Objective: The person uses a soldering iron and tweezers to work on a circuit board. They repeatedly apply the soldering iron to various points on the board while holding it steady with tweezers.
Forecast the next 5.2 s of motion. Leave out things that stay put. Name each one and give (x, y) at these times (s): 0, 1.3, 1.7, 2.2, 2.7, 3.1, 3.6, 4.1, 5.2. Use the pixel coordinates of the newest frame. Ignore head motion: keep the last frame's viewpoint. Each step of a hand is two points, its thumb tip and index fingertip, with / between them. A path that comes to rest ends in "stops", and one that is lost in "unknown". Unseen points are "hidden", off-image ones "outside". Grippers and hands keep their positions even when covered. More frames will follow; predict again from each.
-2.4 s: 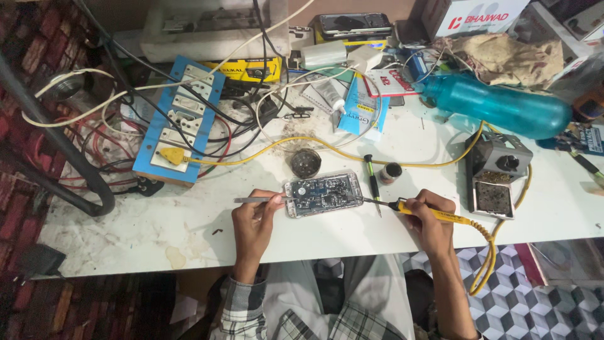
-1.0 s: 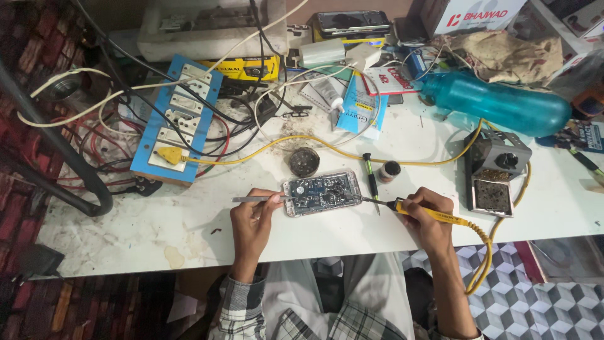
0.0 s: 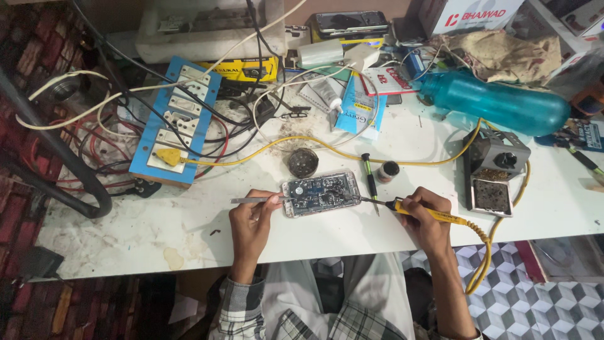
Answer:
metal tweezers: (260, 199) (260, 200) (260, 199) (259, 200) (258, 200) (259, 199) (286, 194) (289, 182) (293, 185)
left hand: (274, 196)/(276, 197) (274, 196)/(276, 196) (274, 196)/(276, 197) (274, 196)/(276, 197) (274, 196)/(276, 196) (273, 195)/(274, 195) (298, 192)/(301, 190) (300, 186)/(275, 149) (296, 182)/(298, 178)

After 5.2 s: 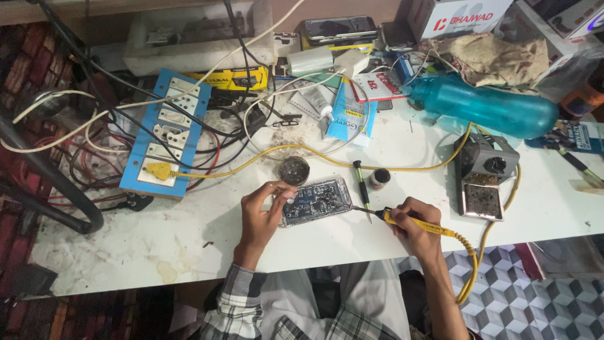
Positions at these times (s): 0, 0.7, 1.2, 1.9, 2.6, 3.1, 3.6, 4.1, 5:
left hand: (289, 190)/(290, 186) (291, 195)/(283, 190) (286, 196)/(267, 174) (282, 193)/(260, 173) stops
right hand: (396, 213)/(399, 222) (397, 213)/(400, 224) (398, 214)/(399, 224) (399, 212)/(400, 222) (400, 216)/(403, 223) (401, 209)/(403, 224) (397, 212)/(399, 222) (404, 208)/(404, 215) (401, 212)/(403, 202)

